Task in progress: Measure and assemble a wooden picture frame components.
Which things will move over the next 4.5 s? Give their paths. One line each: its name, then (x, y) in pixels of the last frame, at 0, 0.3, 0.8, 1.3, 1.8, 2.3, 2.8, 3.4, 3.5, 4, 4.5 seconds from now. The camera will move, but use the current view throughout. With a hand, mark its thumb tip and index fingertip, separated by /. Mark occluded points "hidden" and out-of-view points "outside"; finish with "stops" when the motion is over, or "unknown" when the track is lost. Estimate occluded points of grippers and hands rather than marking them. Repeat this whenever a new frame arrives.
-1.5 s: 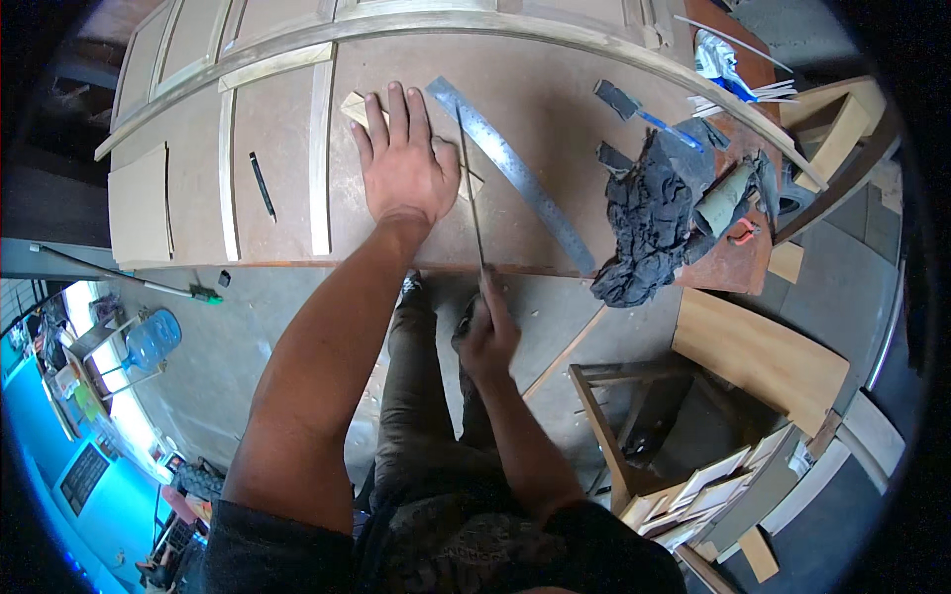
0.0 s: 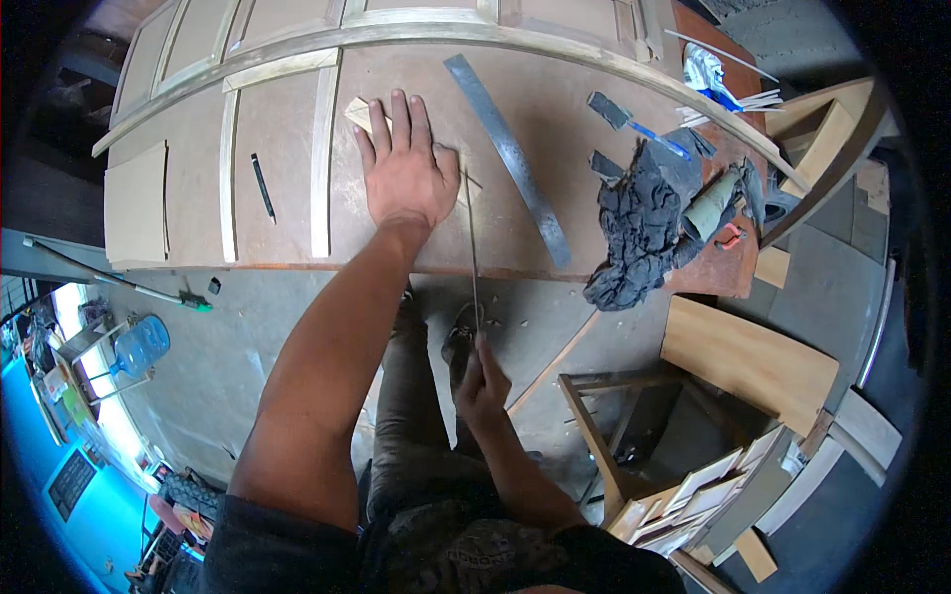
hand saw: (475, 279) (480, 277) (477, 263) (470, 216) (476, 281) (477, 260) (470, 215) (479, 278) (468, 216) (475, 255) (481, 290)
right hand: (475, 357)/(481, 330) (482, 355)/(486, 328) (480, 354)/(485, 325) (472, 295)/(479, 266) (478, 355)/(484, 327) (483, 347)/(488, 319) (478, 311)/(481, 284) (481, 367)/(487, 339) (475, 310)/(482, 281) (473, 329)/(483, 298) (479, 368)/(487, 342)

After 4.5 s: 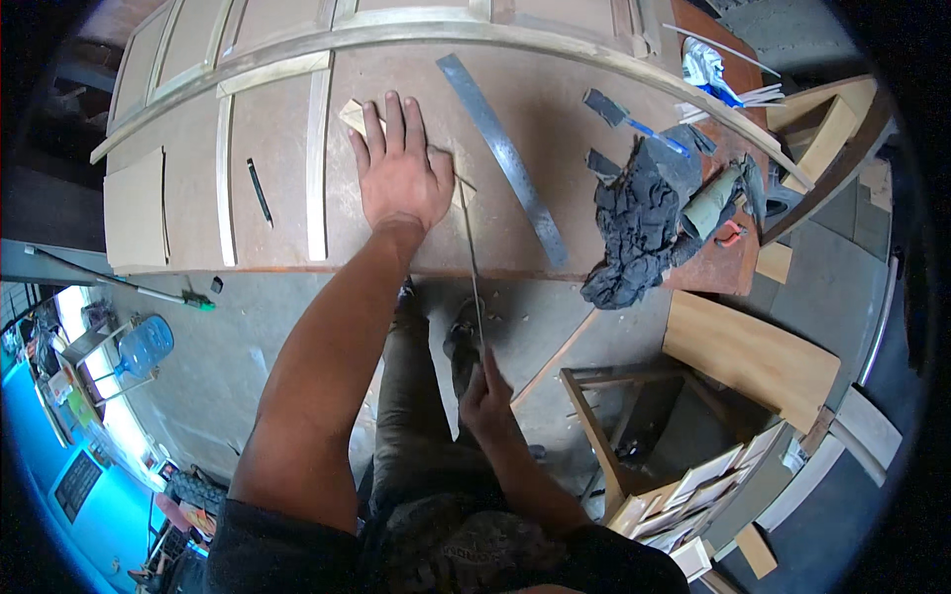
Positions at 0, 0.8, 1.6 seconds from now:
hand saw: (477, 290) (471, 265) (469, 249)
right hand: (476, 367)/(484, 341) (474, 346)/(482, 318) (471, 330)/(479, 300)

